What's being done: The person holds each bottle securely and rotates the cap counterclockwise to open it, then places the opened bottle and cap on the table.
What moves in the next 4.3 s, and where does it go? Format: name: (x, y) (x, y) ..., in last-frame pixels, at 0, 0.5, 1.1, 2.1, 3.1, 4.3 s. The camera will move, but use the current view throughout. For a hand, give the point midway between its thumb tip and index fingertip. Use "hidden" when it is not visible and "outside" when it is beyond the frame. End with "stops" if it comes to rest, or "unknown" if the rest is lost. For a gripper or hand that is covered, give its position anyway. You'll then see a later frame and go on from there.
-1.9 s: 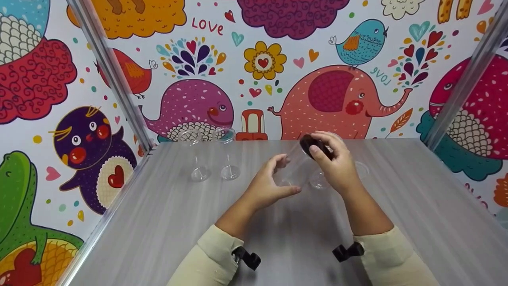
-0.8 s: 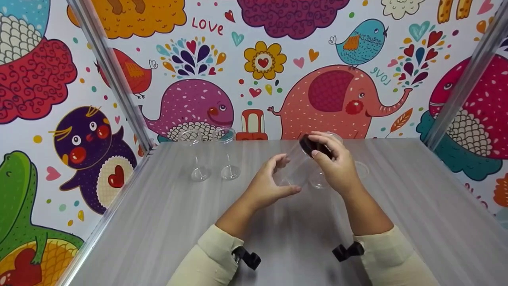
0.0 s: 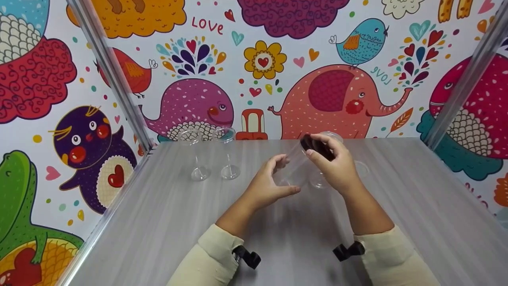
black screw cap with white liner: (316, 146) (319, 144) (320, 143) (377, 140) (385, 166) (380, 169)
clear plastic jar: (297, 165) (296, 164) (281, 156) (263, 158) (259, 160) (257, 157)
left hand: (293, 175) (293, 175) (278, 168) (261, 171) (255, 171) (248, 168)
right hand: (309, 148) (313, 145) (321, 139) (389, 133) (392, 164) (389, 174)

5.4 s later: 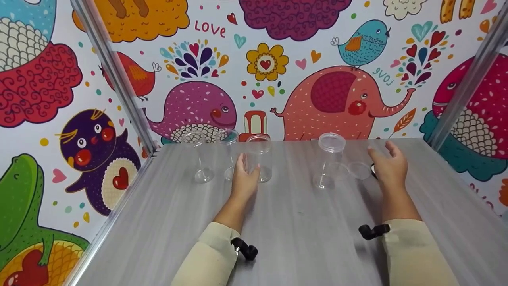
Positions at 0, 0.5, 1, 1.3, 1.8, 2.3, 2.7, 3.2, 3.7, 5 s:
clear plastic jar with clear lid: (328, 161) (328, 161) (328, 161) (328, 161) (327, 161) (325, 162) (323, 160) (318, 158) (312, 157) (303, 155)
left hand: (250, 162) (253, 154) (259, 152) (262, 153) (270, 155) (273, 157) (275, 158) (279, 159) (284, 164) (294, 170)
right hand: (381, 146) (368, 141) (352, 139) (342, 143) (336, 146) (333, 146) (335, 143) (331, 139) (329, 137) (321, 140)

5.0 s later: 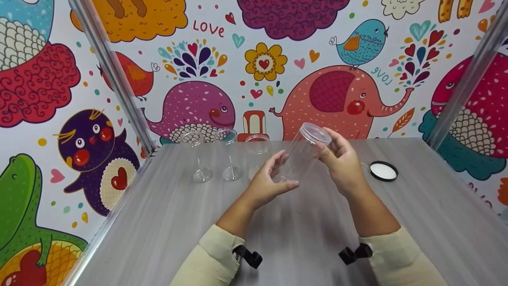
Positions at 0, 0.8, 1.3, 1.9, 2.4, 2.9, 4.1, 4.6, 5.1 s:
left hand: (292, 169) (294, 172) (294, 171) (297, 176) stops
right hand: (319, 139) (315, 142) (315, 142) (317, 143) (313, 146) (314, 146) (319, 150) (317, 144) (315, 146)

